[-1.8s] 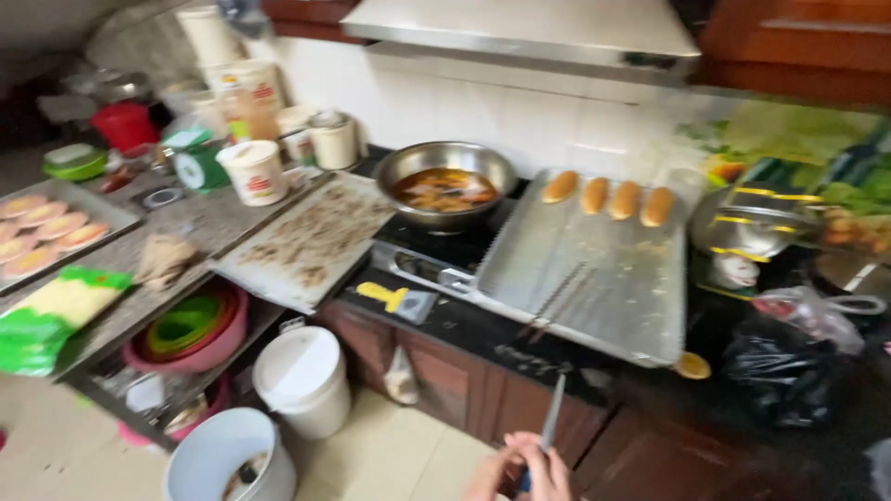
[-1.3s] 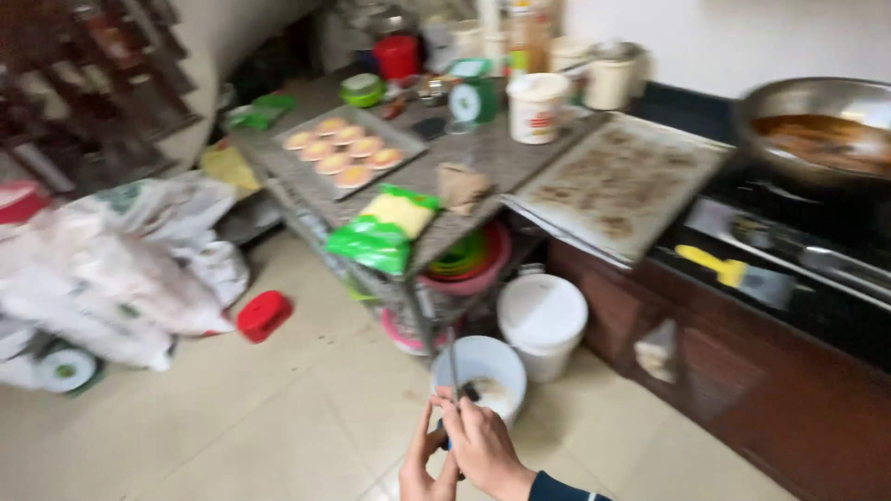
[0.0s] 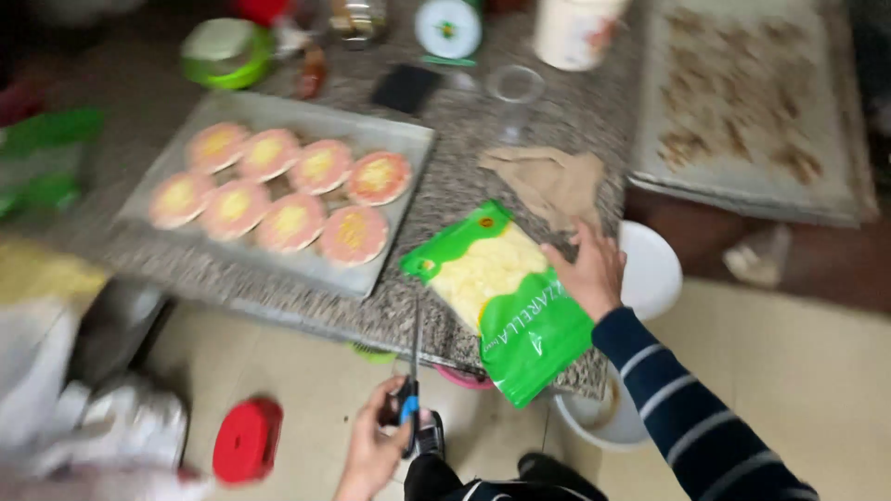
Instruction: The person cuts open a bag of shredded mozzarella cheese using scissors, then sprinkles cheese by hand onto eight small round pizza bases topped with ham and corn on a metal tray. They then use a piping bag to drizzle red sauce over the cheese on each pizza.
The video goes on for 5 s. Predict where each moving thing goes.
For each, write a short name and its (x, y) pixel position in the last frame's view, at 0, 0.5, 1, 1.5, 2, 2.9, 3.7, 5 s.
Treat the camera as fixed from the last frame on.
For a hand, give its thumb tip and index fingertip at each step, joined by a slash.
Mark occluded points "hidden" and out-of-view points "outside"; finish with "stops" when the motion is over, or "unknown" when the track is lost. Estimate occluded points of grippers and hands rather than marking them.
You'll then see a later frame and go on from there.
black and blue scissors: (414, 376) (428, 429) (455, 455) (487, 444) (489, 443) (502, 431) (521, 414) (527, 410)
left hand: (424, 413)/(407, 381) (428, 458)/(428, 442) (451, 483)/(465, 468) (489, 474)/(492, 461) (490, 472)/(493, 457) (500, 457)/(492, 461) (522, 436)/(508, 442) (523, 436)/(516, 446)
right hand: (546, 248)/(573, 220) (522, 411)/(516, 404) (522, 416)/(524, 434) (529, 419)/(521, 427) (530, 420)/(522, 426) (528, 420)/(520, 427) (527, 420)/(520, 424) (559, 372)/(554, 378)

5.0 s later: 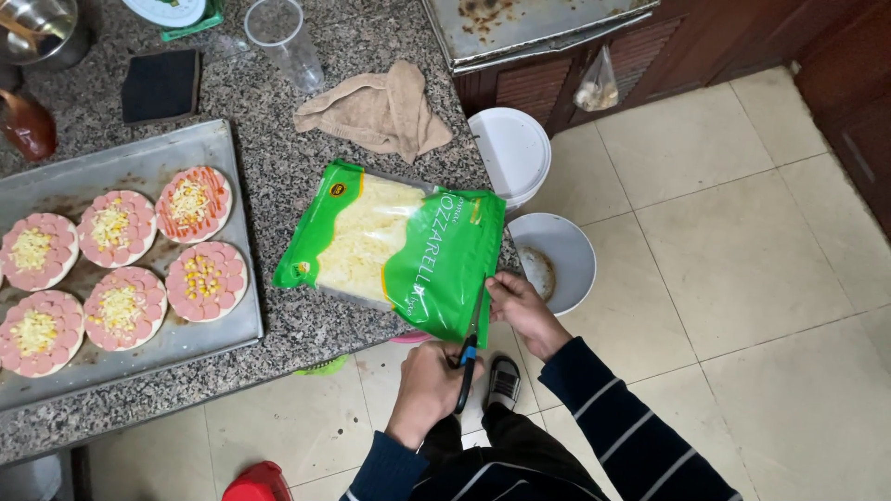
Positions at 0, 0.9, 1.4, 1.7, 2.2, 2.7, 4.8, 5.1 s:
black and blue scissors: (472, 338) (480, 310) (485, 289) (488, 271) (492, 256) (487, 217) outside outside
green bag of shredded mozzarella: (395, 249) (394, 245) (393, 249) (392, 246) (390, 248) (363, 219) stops
thin green plastic strip: hidden hidden hidden hidden (493, 308) (506, 316) outside outside
left hand: (481, 363)/(479, 376) (497, 334)/(487, 343) (499, 306)/(489, 322) (506, 295)/(495, 311) (506, 278)/(498, 290) (500, 228)/(497, 239) outside outside
right hand: (486, 282)/(484, 290) (486, 281)/(481, 290) (491, 284)/(485, 294) (492, 290)/(483, 298) (494, 286)/(486, 292) (507, 321)/(501, 323) outside outside

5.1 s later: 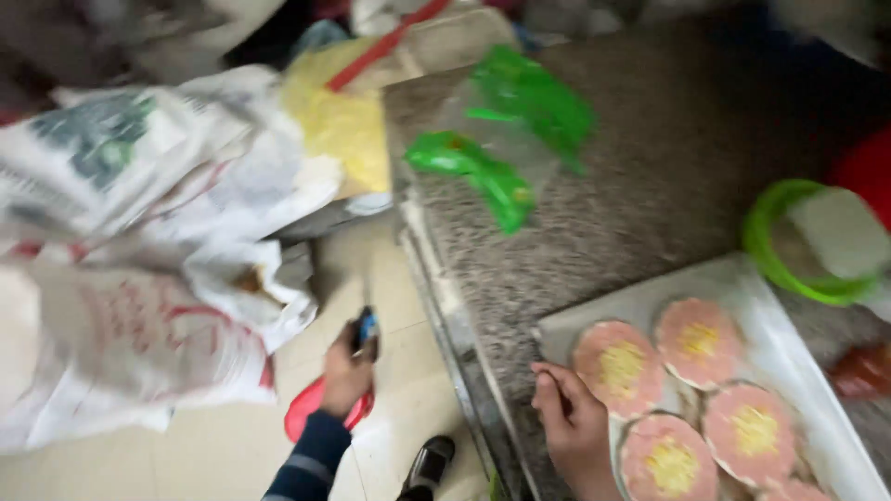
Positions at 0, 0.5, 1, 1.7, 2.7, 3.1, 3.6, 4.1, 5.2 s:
left hand: (372, 338)/(365, 322) (464, 279)/(461, 268) (525, 375)/(526, 367) outside outside outside outside outside outside

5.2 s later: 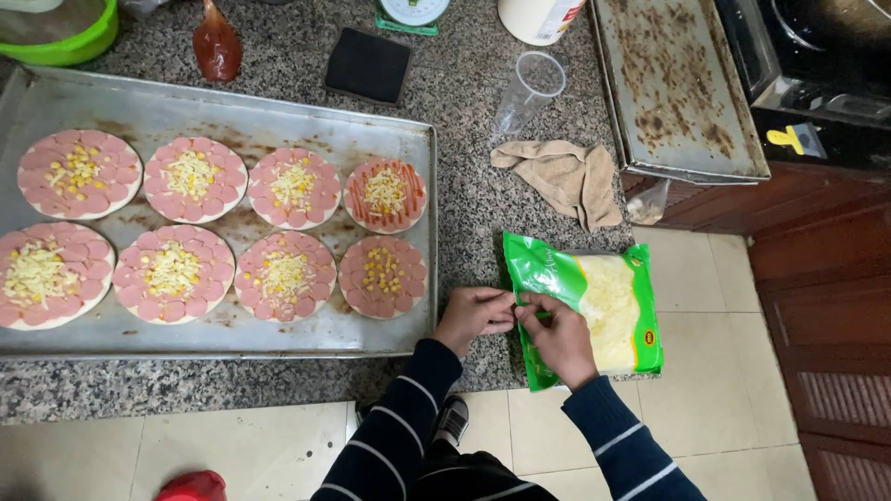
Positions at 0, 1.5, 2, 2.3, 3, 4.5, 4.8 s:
left hand: (515, 296)/(514, 297) (534, 301)/(519, 321) (536, 302)/(517, 322) (534, 304)/(519, 315) (526, 302)/(520, 319) (536, 306)/(510, 328) (537, 307)/(515, 326)
right hand: (515, 310)/(520, 298) (520, 314)/(517, 317) (525, 316)/(544, 338) (529, 303)/(550, 328) (531, 311)/(541, 325) (526, 318)/(541, 341) (531, 320)/(547, 342)

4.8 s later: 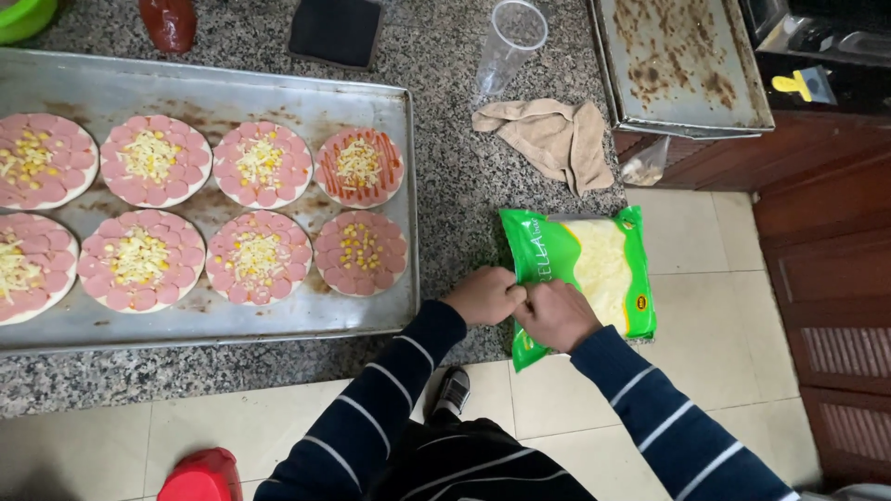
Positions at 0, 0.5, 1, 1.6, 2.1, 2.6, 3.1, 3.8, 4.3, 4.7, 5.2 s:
green bag of shredded mozzarella: (581, 281) (578, 280) (576, 281) (578, 280) (580, 279) (581, 278) (581, 276) (586, 270) (595, 271) stops
left hand: (524, 281)/(501, 302) (514, 279)/(504, 297) (511, 275)/(494, 297) (514, 293)/(492, 311) (512, 286)/(492, 304) (519, 287)/(504, 305) (516, 264)/(506, 294) (508, 262)/(504, 283) (525, 271)/(512, 288) (536, 273)/(528, 294) (530, 273)/(535, 290)
right hand: (519, 294)/(536, 315) (516, 284)/(529, 301) (520, 296)/(523, 306) (517, 304)/(516, 309) (523, 294)/(530, 306) (523, 284)/(532, 298) (523, 271)/(524, 283) (521, 280)/(517, 283) (527, 281)/(535, 290) (537, 280)/(553, 289) (536, 279)/(549, 291)

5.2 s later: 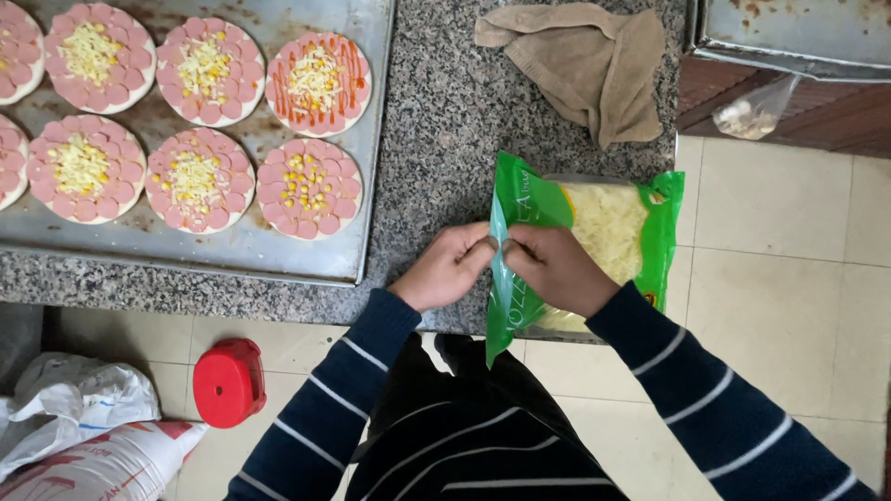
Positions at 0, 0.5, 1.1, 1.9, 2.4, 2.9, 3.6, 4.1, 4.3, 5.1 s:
left hand: (493, 243)/(494, 264) (494, 241)/(486, 263) (493, 230)/(491, 259) (504, 227)/(491, 241) (503, 223)/(489, 227) (491, 240)/(483, 256) (514, 241)/(493, 268) (512, 235)/(478, 264) (507, 239)/(474, 262) (501, 262)/(491, 255)
right hand: (510, 249)/(522, 266) (513, 249)/(519, 254) (511, 230)/(516, 235) (497, 235)/(513, 247) (504, 219)/(518, 237) (498, 259)/(500, 256) (506, 246)/(523, 279) (503, 242)/(520, 264) (500, 244)/(518, 261) (510, 255)/(515, 277)

